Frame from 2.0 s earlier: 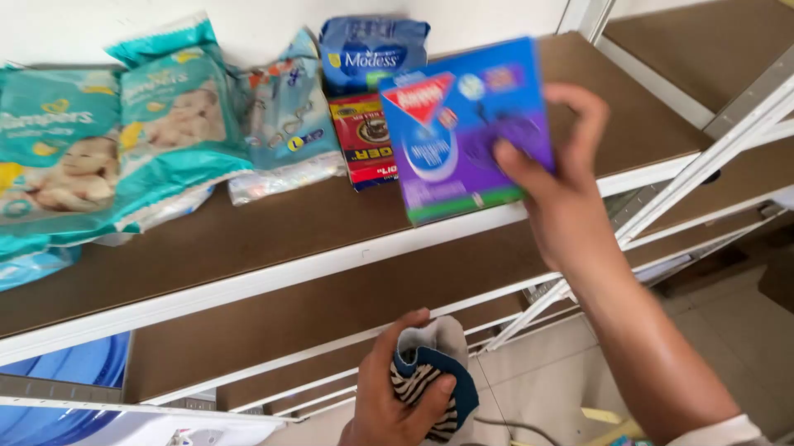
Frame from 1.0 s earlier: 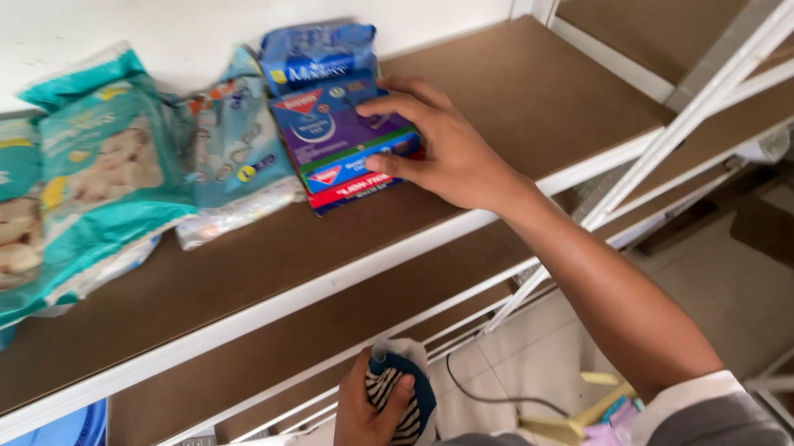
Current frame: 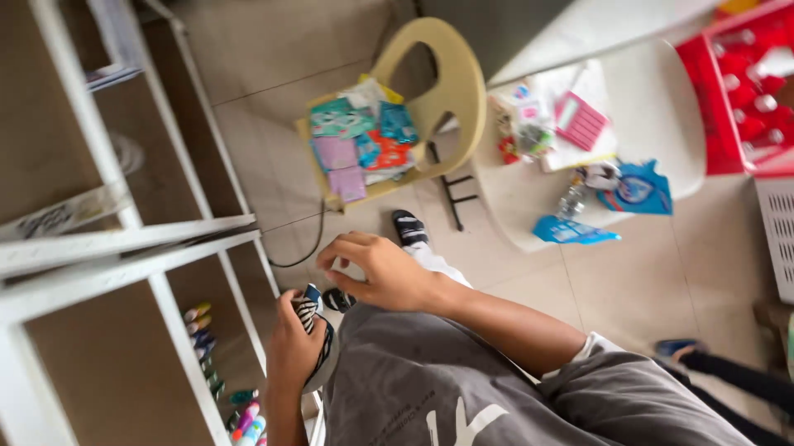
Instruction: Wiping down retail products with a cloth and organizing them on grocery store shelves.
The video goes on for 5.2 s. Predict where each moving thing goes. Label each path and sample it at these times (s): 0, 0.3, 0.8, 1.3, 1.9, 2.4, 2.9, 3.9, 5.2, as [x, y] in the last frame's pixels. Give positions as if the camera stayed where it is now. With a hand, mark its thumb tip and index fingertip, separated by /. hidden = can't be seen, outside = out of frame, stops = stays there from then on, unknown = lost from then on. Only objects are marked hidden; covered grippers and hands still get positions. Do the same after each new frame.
striped cloth with blue trim: [310, 325] [328, 295] [316, 297] [301, 301] [302, 316] [301, 311] [303, 310] [307, 306] [309, 303]
small pink and white packet: hidden hidden hidden hidden [552, 73] [572, 86] [592, 80] stops
small pink and white packet: [530, 111] [530, 111] [530, 111] [530, 111] [530, 111] [530, 111] [518, 72] [508, 173] [520, 173]
clear bag of green items: [535, 138] [535, 138] [528, 101] [554, 84] [627, 37] stops
left hand: [318, 323]/[295, 292] [333, 294]/[314, 272] [321, 290]/[305, 276] [303, 295]/[286, 275] [305, 311]/[288, 293] [301, 305]/[286, 285] [305, 304]/[290, 284] [308, 296]/[293, 278] [311, 292]/[297, 277]
right hand: [337, 278]/[324, 266] [458, 153]/[465, 128] [499, 132]/[528, 90] [482, 120]/[517, 95] [504, 131]/[530, 85] [533, 149]/[536, 105] [495, 102]/[521, 66] [492, 194]/[517, 170] [533, 130]/[547, 119]

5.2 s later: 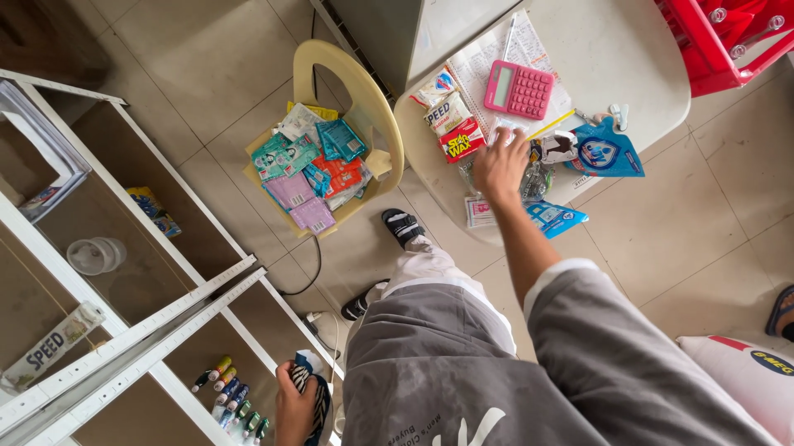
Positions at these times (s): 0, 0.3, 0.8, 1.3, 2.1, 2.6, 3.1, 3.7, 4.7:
striped cloth with blue trim: [311, 390] [308, 392] [311, 394] [308, 385] [318, 390] [320, 393] outside outside outside
red Star Wax box: [462, 141] [462, 141] [462, 141] [462, 141] [439, 128] [106, 335] outside outside outside
small pink and white packet: [504, 128] [501, 133] [489, 202] [487, 210] [494, 225] [498, 234] [498, 234] [498, 234] hidden
left hand: [310, 380]/[294, 366] [310, 384]/[290, 370] [311, 386]/[293, 373] [308, 377]/[290, 362] [318, 388]/[298, 375] [320, 380]/[301, 380] outside outside outside
right hand: [487, 147]/[499, 130] [494, 142]/[520, 120] [495, 217]/[505, 200] [481, 229]/[488, 212] [435, 157]/[446, 123] [386, 201]/[387, 162] outside/[195, 441] outside outside

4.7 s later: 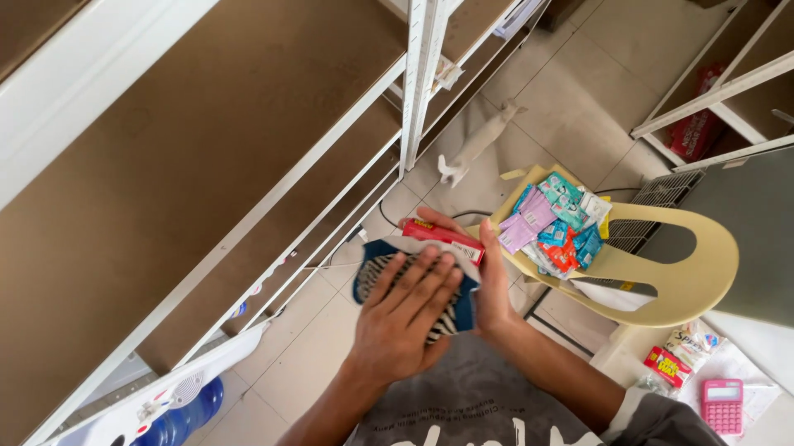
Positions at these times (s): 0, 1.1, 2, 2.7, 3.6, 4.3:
striped cloth with blue trim: [416, 285] [414, 276] [428, 290] [431, 282] [409, 269] [441, 297]
red Star Wax box: [443, 240] [424, 238] [440, 238] [444, 229] [448, 243] [428, 239]
left hand: [457, 326]/[457, 270] [453, 302]/[450, 250] [468, 317]/[454, 266] [474, 324]/[475, 257] [437, 295]/[433, 234] [456, 343]/[471, 284]
right hand: [491, 220]/[422, 208] [466, 220]/[402, 218] [491, 211]/[431, 204] [483, 209]/[432, 196] [479, 223]/[435, 195] [430, 286]/[453, 195]

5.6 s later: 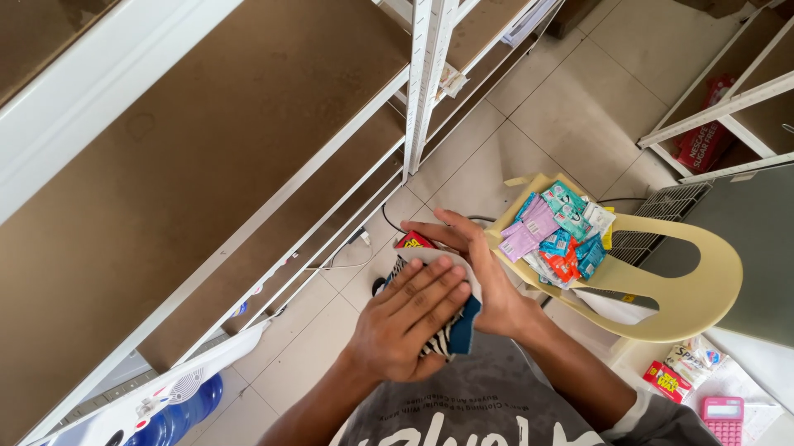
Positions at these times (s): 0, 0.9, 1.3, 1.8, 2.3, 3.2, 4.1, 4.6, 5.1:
striped cloth with blue trim: [437, 297] [354, 254] [349, 260] [403, 272] [392, 263] [421, 260] [423, 257] [445, 269] [435, 261]
red Star Wax box: [417, 244] [448, 259] [449, 261] [467, 261] hidden hidden [452, 213] [460, 219] [471, 221]
left hand: [448, 355]/[469, 283] [308, 239]/[348, 225] [351, 267]/[340, 267] [434, 333]/[442, 266] [422, 298]/[429, 244] [446, 294]/[457, 237] [429, 284]/[467, 239] [460, 293]/[490, 259] [463, 287]/[485, 247]
right hand: [431, 282]/[434, 206] [435, 277]/[445, 244] [427, 265]/[435, 230] [433, 283]/[437, 228] [437, 274]/[437, 234] [441, 263]/[437, 212] [473, 213]/[445, 205] [480, 212]/[449, 210] [484, 219]/[455, 213]

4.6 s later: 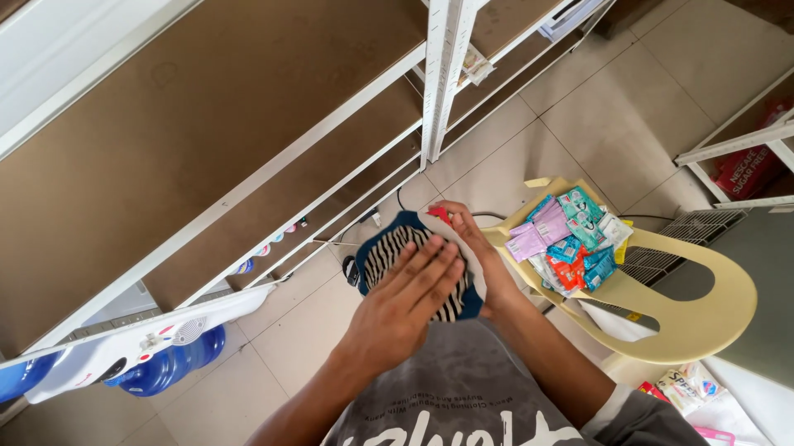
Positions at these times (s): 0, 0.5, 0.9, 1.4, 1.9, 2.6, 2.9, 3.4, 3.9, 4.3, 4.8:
striped cloth with blue trim: [416, 266] [406, 257] [403, 252] [398, 253] [390, 245] [427, 271] [431, 271] [420, 274] [418, 287] [425, 253] [429, 269]
red Star Wax box: [440, 217] [449, 221] [452, 233] [444, 228] [451, 248] [459, 228] [462, 226] [457, 235] [455, 240] [465, 221] [449, 216]
left hand: [429, 292]/[461, 262] [431, 286]/[457, 249] [414, 275]/[450, 243] [404, 276]/[448, 243] [407, 265]/[440, 224] [438, 317]/[457, 248] [443, 325]/[468, 253] [428, 326]/[464, 269] [427, 340]/[462, 281] [440, 295]/[462, 224] [450, 315]/[468, 251]
right hand: [460, 213]/[432, 207] [461, 221]/[435, 211] [457, 221]/[434, 210] [456, 231]/[432, 210] [468, 217]/[435, 203] [473, 224]/[444, 202] [481, 215]/[450, 196] [477, 208]/[449, 192] [479, 211]/[449, 198] [478, 222]/[445, 209] [482, 216]/[429, 206]

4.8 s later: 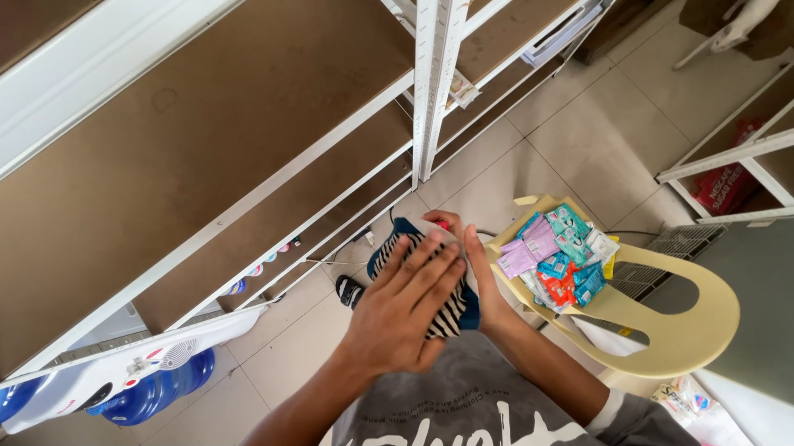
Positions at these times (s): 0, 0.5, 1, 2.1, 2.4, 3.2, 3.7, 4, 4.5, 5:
striped cloth with blue trim: [424, 279] [428, 291] [378, 250] [416, 255] [417, 260] [398, 250] [419, 259] [427, 268] [393, 275] [321, 262]
red Star Wax box: [443, 227] [445, 233] [439, 250] [456, 225] [453, 229] [459, 258] [450, 249] [445, 244] [438, 236] [368, 236]
left hand: [445, 324]/[461, 260] [442, 339]/[470, 277] [375, 252]/[389, 216] [462, 300]/[442, 237] [458, 322]/[448, 245] [421, 293]/[425, 230] [450, 309]/[440, 246] [458, 319]/[457, 257] [430, 270]/[391, 222] [342, 241]/[331, 213]
right hand: [475, 227]/[423, 218] [486, 214]/[432, 211] [463, 215]/[420, 230] [471, 228]/[443, 206] [468, 231]/[441, 207] [420, 259]/[432, 224] [427, 259]/[426, 221] [425, 265]/[420, 222] [455, 235]/[455, 213] [386, 296]/[385, 221]

